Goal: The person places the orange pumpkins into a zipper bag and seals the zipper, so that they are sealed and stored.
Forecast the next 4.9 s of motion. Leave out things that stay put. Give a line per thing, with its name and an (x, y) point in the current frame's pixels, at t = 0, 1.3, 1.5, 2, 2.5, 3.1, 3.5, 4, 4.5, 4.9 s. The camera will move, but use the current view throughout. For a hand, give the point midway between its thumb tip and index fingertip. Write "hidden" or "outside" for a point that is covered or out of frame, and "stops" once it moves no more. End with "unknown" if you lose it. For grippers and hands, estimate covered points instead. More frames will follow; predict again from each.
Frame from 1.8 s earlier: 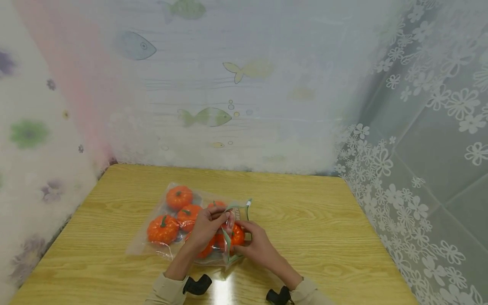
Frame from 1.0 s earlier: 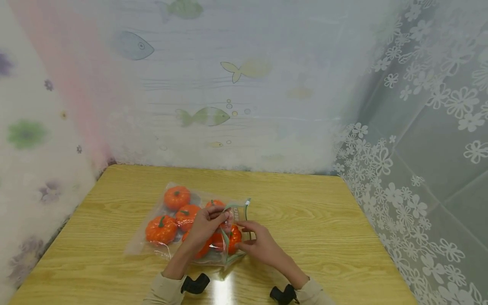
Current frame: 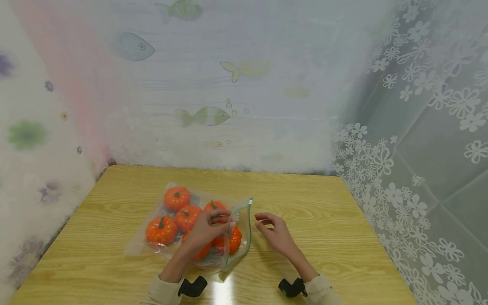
clear zipper bag with green seal: (193, 227) (196, 233) (196, 234) (196, 230) (195, 225) (197, 228) (199, 234) (201, 236) (201, 234) (198, 231)
small orange pumpkin: (228, 239) (228, 239) (228, 239) (226, 234) (224, 229) (225, 231) (228, 234) (230, 236) (229, 234) (227, 230)
left hand: (231, 218) (242, 187) (245, 190) (241, 192) (239, 190) (241, 187) (242, 191) (242, 190) (240, 188) (234, 184)
right hand: (253, 219) (248, 202) (248, 200) (245, 196) (243, 193) (243, 191) (243, 195) (244, 202) (244, 206) (242, 213)

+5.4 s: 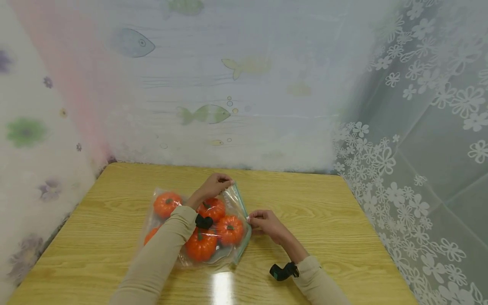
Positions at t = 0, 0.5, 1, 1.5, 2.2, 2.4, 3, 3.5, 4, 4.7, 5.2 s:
left hand: (232, 183) (229, 181) (231, 184) (231, 186) (231, 187) (230, 184) (226, 183) (227, 183) (227, 181) (223, 178) (221, 176)
right hand: (245, 220) (247, 226) (250, 235) (252, 239) (252, 241) (249, 238) (253, 231) (257, 230) (255, 234) (251, 234) (250, 232)

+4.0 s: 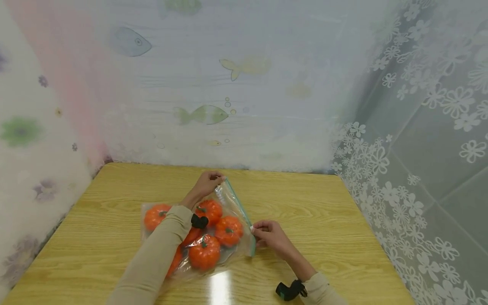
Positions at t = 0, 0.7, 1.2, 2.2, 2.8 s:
clear zipper bag with green seal: (197, 232) (193, 225) (192, 223) (195, 229) (194, 227)
small orange pumpkin: (229, 231) (224, 225) stops
right hand: (249, 231) (245, 230) (244, 228) (245, 248) (243, 250)

